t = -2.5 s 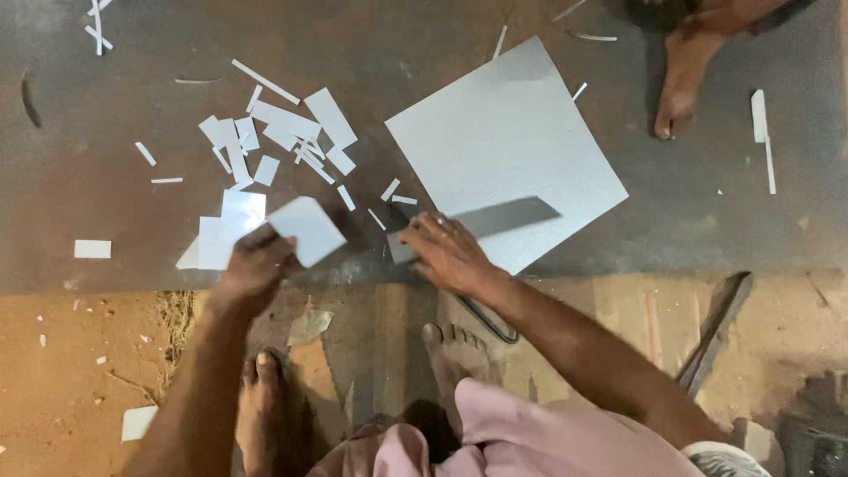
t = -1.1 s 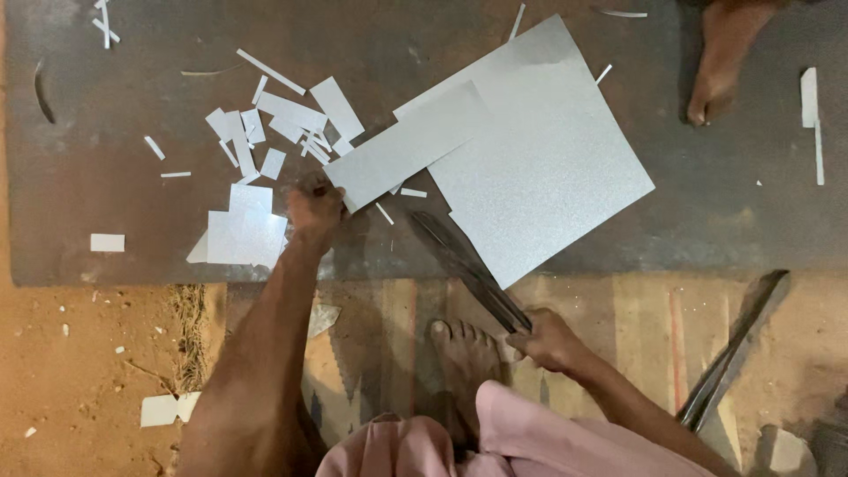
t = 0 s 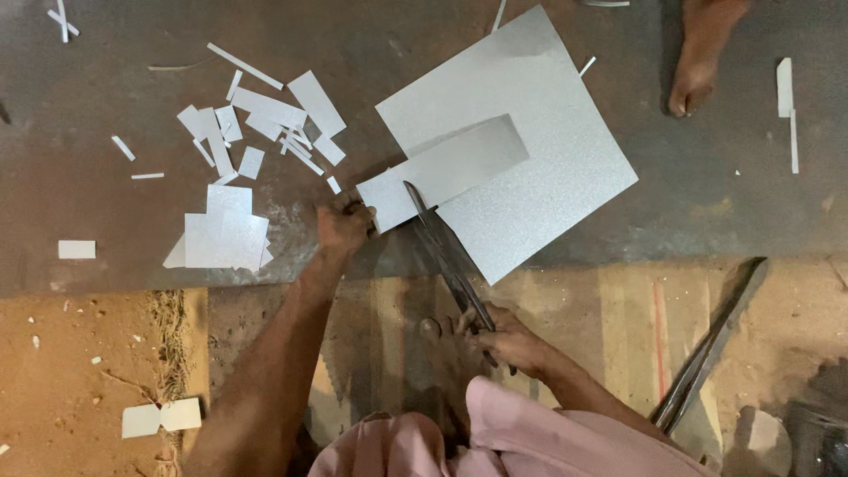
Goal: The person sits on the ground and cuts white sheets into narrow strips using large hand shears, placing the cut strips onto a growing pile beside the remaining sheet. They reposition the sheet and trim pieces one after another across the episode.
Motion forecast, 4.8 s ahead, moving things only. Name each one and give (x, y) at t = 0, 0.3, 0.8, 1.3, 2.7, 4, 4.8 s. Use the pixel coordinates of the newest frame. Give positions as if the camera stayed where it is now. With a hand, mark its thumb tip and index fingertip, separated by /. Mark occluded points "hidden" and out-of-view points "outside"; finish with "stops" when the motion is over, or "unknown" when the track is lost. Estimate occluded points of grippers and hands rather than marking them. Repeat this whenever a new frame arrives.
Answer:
large black hand shears: (449, 265) (450, 258) (448, 255) (452, 253) (468, 282) (473, 238) (467, 242)
white sheet strip: (444, 172) (445, 163) (443, 160) (463, 166) (445, 204) (416, 143) (446, 158)
small white square piece: hidden hidden hidden (397, 201) (246, 205) stops
left hand: (371, 205)/(371, 199) (375, 201)/(374, 194) (373, 197)/(372, 193) (384, 207)/(387, 204) (390, 235)/(385, 232) (362, 178)/(363, 172) (391, 193)/(392, 191)
right hand: (470, 339)/(461, 329) (467, 312)/(468, 297) (458, 307)/(457, 293) (458, 291)/(461, 286) (430, 254)/(418, 217) (507, 316)/(497, 289) (483, 299)/(480, 300)

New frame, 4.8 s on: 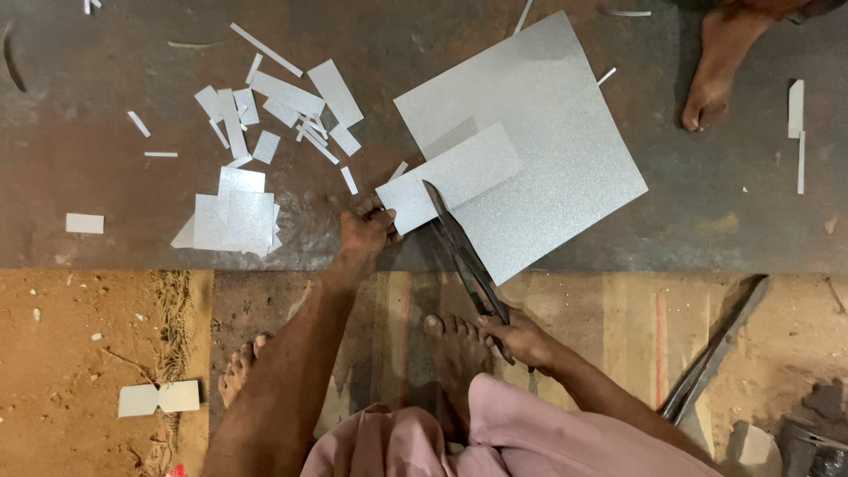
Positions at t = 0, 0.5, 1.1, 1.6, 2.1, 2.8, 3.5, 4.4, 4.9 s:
white sheet strip: (448, 178) (446, 181) (484, 176) (461, 188) (469, 164) (408, 151) (366, 155) (436, 184) (437, 193)
small white square piece: hidden hidden (368, 209) (214, 208) (235, 206) stops
left hand: (393, 209)/(394, 206) (392, 212)/(394, 208) (358, 224)/(357, 222) (203, 201)/(197, 200) (244, 85)/(265, 61) (356, 175)/(350, 143) (332, 187)/(320, 162) (395, 206)/(393, 177) (399, 211)/(395, 184)
right hand: (478, 317)/(476, 317) (483, 329)/(488, 305) (474, 317)/(498, 292) (478, 203)/(510, 164) (523, 178)/(519, 176) (470, 268)/(493, 250) (491, 341)/(494, 334) (498, 347)/(486, 331) (482, 323)/(482, 320)

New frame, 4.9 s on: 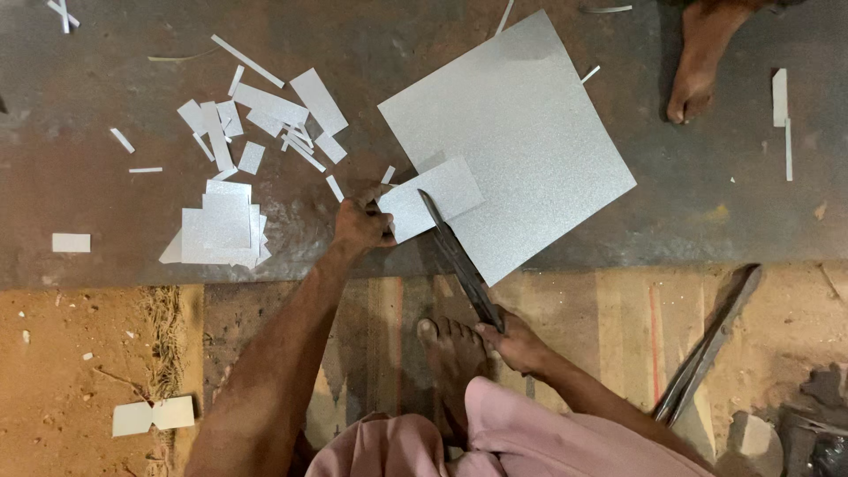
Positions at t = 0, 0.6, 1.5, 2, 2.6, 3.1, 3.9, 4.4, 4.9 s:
large black hand shears: (461, 264) (465, 264) (477, 292) (477, 292) (452, 270) (459, 280) (459, 272) (459, 281) (453, 275)
white sheet strip: (429, 199) (456, 198) (467, 191) (435, 246) (362, 187) (355, 184) (399, 216) (398, 225) (373, 227)
small white square piece: hidden (413, 222) (204, 216) (241, 224) stops
left hand: (392, 219)/(387, 192) (400, 229)/(399, 203) (210, 220)/(197, 224) (413, 236)/(418, 203) (342, 199)/(335, 171) (337, 196)/(331, 173) (378, 225)/(375, 202) (382, 232)/(380, 208) (361, 230)/(356, 210)
right hand: (480, 326)/(480, 323) (479, 321)/(480, 315) (474, 205)/(489, 189) (461, 220)/(448, 204) (486, 338)/(510, 299) (498, 356)/(501, 333) (485, 327)/(487, 314) (486, 342)/(482, 320) (482, 330)/(497, 306)

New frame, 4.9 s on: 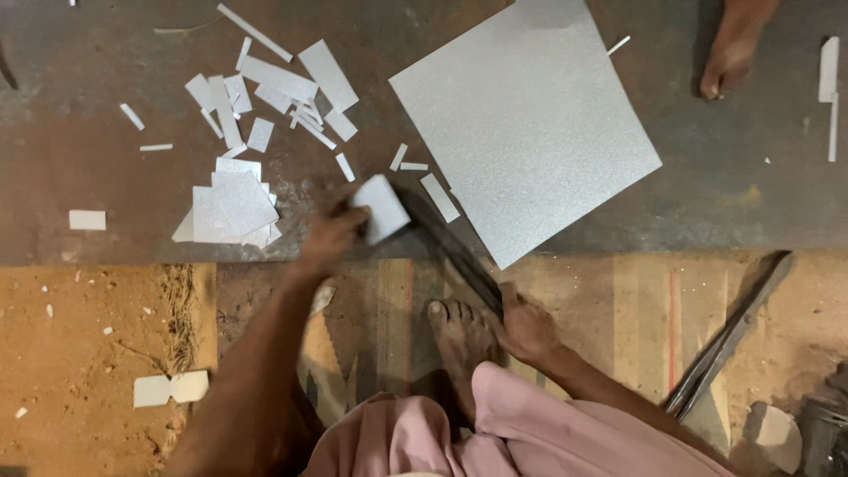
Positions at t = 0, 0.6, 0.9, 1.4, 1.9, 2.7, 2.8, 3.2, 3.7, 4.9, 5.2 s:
large square white sheet: (526, 122) (524, 122) (516, 95) (511, 91) (507, 86) (530, 74) (531, 61) (508, 31) (504, 28) (443, 129) (441, 128)
white sheet strip: (380, 208) (257, 202) stops
small rectangular template plate: hidden (211, 226) (191, 218) (400, 198) (479, 209) (510, 194) (510, 186) (444, 158) (467, 142) (400, 237) (404, 234)
left hand: (367, 211)/(362, 190) (178, 208)/(171, 202) (163, 211)/(163, 213) (373, 219)/(371, 221) (465, 218)/(462, 220) (499, 200)/(493, 202) (499, 195)/(496, 197) (440, 167)/(431, 169) (453, 149)/(448, 153) (394, 266)/(383, 251) (401, 248)/(398, 245)
right hand: (490, 314)/(505, 290) (548, 238)/(544, 254) (539, 186)/(536, 200) (600, 149)/(658, 129) (608, 143)/(649, 139) (601, 143)/(598, 150) (592, 137)/(590, 143) (546, 130)/(546, 124) (585, 100)/(629, 64) (425, 259)/(404, 232) (424, 255)/(406, 223)

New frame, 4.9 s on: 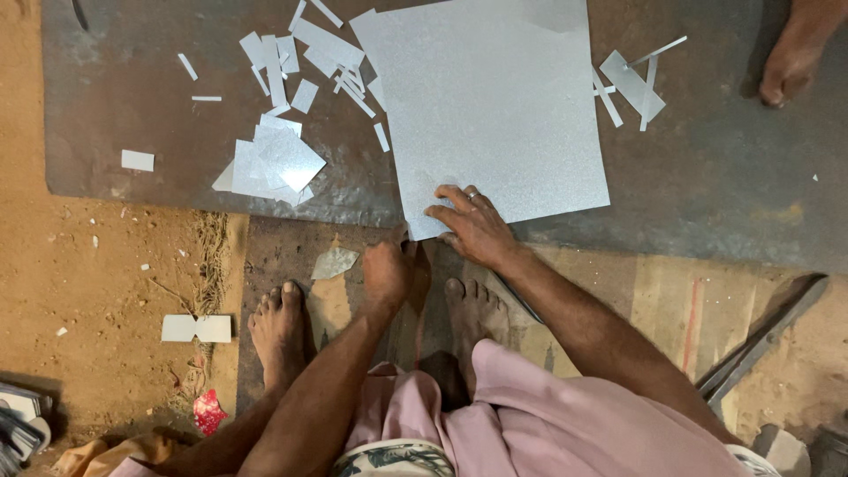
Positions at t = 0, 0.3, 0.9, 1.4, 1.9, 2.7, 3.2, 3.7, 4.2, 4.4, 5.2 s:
large black hand shears: (514, 295) (514, 295) (488, 250) (518, 253) (520, 236) (505, 250) (505, 242) (507, 236) (508, 234) (508, 234) (511, 223)
large square white sheet: (480, 113) (482, 110) (497, 95) (486, 20) (509, 53) (515, 55) (527, 66) (535, 79) (538, 90) (539, 93) (548, 107)
left hand: (415, 244)/(406, 228) (424, 226)/(421, 224) (417, 204)/(406, 192) (421, 145)/(411, 137) (450, 181)/(429, 172) (452, 187)/(425, 177) (459, 195)/(429, 186) (469, 213)/(456, 209) (477, 228)/(471, 226) (475, 230)/(471, 228) (481, 241)/(477, 237)
right hand: (447, 240)/(430, 211) (446, 236)/(432, 203) (507, 298)/(528, 262) (536, 344)/(528, 316) (564, 356)/(551, 312) (513, 319)/(510, 302) (511, 299)/(511, 288) (513, 288)/(513, 276) (512, 289)/(512, 279) (512, 283)/(508, 269) (507, 278)/(500, 255)

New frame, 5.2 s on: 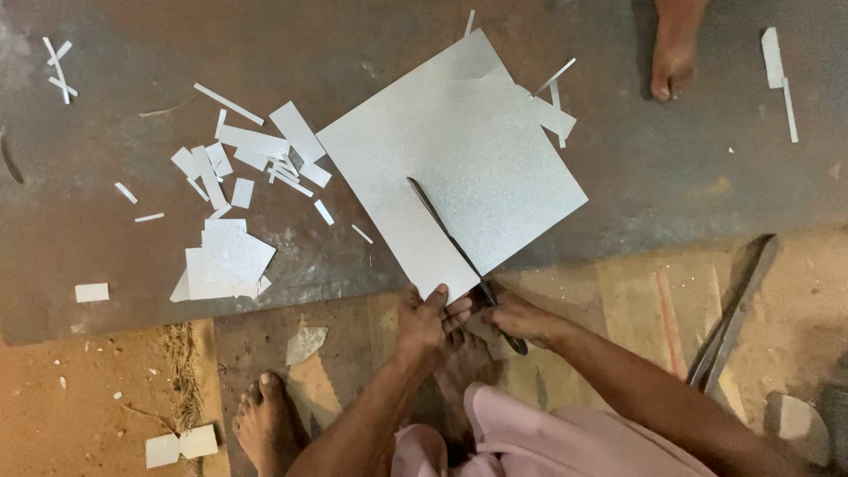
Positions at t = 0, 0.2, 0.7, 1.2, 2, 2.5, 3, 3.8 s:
large black hand shears: (468, 262) (459, 246) (455, 243) (443, 226) (431, 208) (434, 201) (427, 194) (395, 140)
large square white sheet: (452, 164) (457, 172) (455, 171) (458, 176) (465, 180) (464, 182) (500, 179) (500, 179)
long white sheet strip: hidden hidden hidden hidden hidden hidden (412, 224) (448, 136)
left hand: (443, 287)/(440, 283) (448, 292)/(451, 292) (447, 294)/(450, 292) (450, 298)/(449, 295) (449, 303)/(444, 301) (437, 295)/(436, 289) (444, 306)/(441, 301) (416, 252)/(413, 235)
right hand: (479, 315)/(469, 293) (470, 301)/(461, 298) (465, 286)/(461, 269) (457, 272)/(454, 261) (443, 241)/(439, 237) (448, 253)/(445, 248) (437, 227)/(433, 229) (439, 252)/(433, 230)

